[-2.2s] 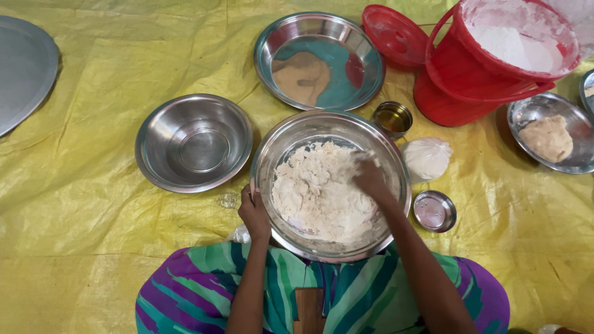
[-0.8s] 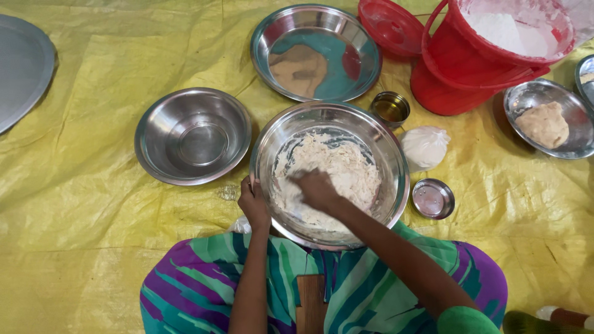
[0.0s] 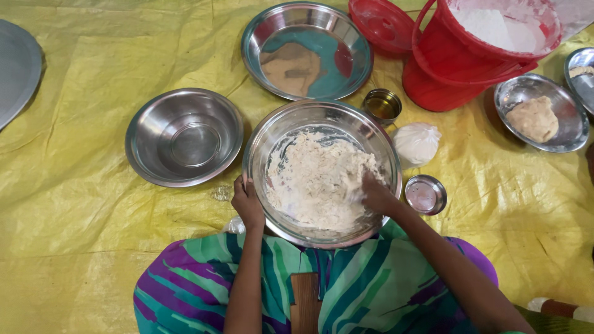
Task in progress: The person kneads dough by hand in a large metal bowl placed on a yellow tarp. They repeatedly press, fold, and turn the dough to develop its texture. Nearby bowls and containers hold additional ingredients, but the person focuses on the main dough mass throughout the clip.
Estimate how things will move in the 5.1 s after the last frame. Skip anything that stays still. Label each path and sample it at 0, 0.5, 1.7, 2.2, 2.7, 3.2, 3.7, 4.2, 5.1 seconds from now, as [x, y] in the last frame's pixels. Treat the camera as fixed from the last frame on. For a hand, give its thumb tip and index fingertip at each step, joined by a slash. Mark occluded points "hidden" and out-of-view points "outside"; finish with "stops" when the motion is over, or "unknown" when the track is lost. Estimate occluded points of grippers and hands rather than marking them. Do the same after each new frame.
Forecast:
right hand: [359, 200]/[363, 170] [343, 205]/[337, 169] [333, 182]/[336, 175] [333, 173]/[335, 165] [302, 180]/[302, 146] [303, 170]/[317, 140] [311, 162]/[312, 160] [335, 201]/[321, 181] [332, 199]/[330, 179]

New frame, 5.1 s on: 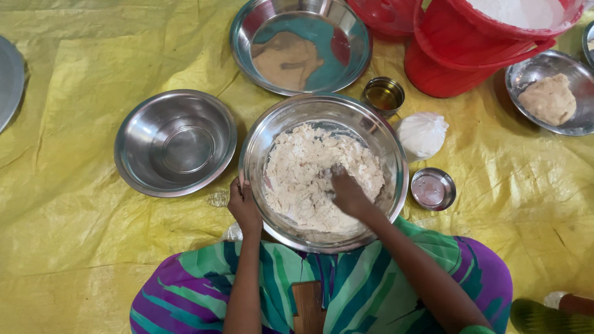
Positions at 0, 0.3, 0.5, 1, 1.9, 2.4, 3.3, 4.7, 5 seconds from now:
right hand: [335, 195]/[332, 174] [353, 183]/[351, 169] [348, 179]/[350, 170] [365, 158]/[367, 148] [296, 216]/[311, 177] [296, 193]/[305, 149] [339, 172]/[343, 147] [337, 174]/[334, 142] [339, 167]/[334, 148]

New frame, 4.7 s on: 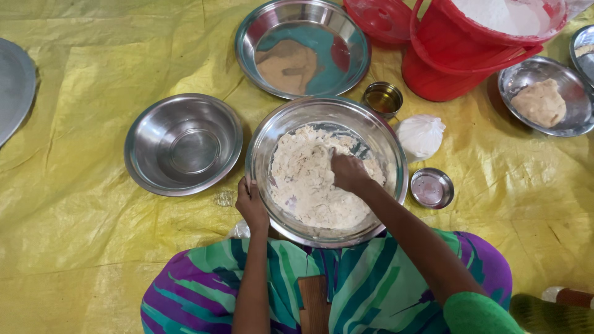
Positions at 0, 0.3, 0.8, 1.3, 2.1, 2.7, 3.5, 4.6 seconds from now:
right hand: [340, 176]/[336, 146] [341, 170]/[336, 152] [339, 184]/[336, 153] [320, 203]/[318, 204] [348, 156]/[336, 149] [276, 168]/[285, 144] [333, 162]/[344, 140] [337, 159]/[343, 151]

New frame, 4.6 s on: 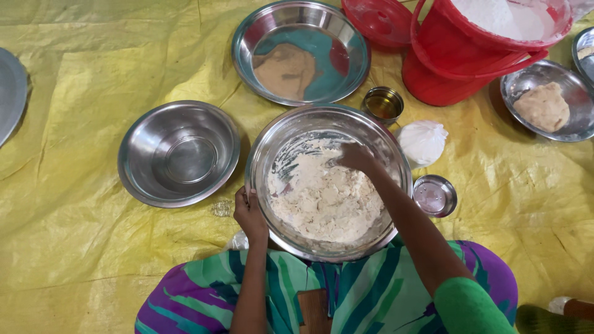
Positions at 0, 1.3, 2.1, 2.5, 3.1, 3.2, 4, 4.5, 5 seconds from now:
right hand: [337, 162]/[343, 153] [307, 212]/[313, 178] [311, 171]/[331, 162] [317, 194]/[306, 153] [307, 180]/[296, 159] [308, 180]/[299, 158] [352, 192]/[344, 161] [380, 192]/[373, 170] [350, 196]/[349, 180]

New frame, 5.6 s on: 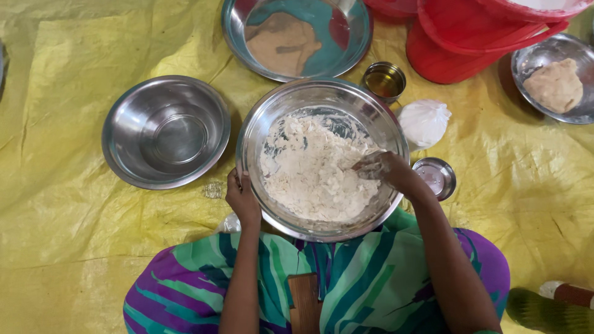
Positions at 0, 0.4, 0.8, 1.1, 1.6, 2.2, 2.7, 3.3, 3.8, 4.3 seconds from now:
right hand: [366, 178]/[362, 167] [362, 162]/[366, 146] [359, 160]/[356, 141] [345, 175]/[346, 154] [325, 207]/[319, 173] [328, 173]/[338, 158] [323, 168]/[337, 133] [324, 168]/[332, 151] [298, 139]/[317, 108] [313, 123]/[325, 107]

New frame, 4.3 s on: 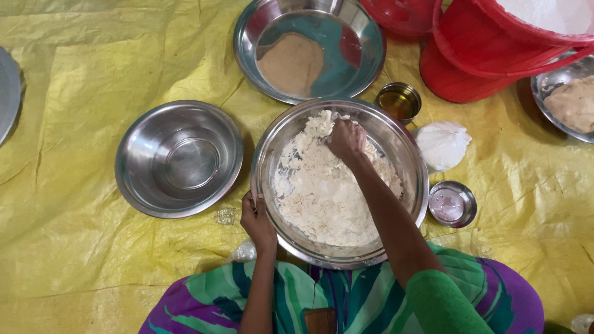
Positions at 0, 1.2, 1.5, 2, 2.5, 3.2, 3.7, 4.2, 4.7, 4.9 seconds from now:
left hand: [260, 195]/[257, 190] [260, 193]/[256, 188] [259, 193]/[255, 187] [260, 192]/[256, 186] [260, 193]/[256, 187] [274, 201]/[258, 185] [263, 194]/[258, 183] [237, 204]/[259, 185] [256, 191]/[260, 182] [267, 193]/[260, 183]
right hand: [324, 141]/[337, 126] [357, 223]/[354, 210] [332, 232]/[314, 197] [311, 199]/[328, 182] [342, 183]/[361, 161] [364, 120]/[368, 120] [292, 177]/[291, 174] [273, 141]/[285, 133] [272, 212]/[274, 196] [311, 132]/[315, 122]

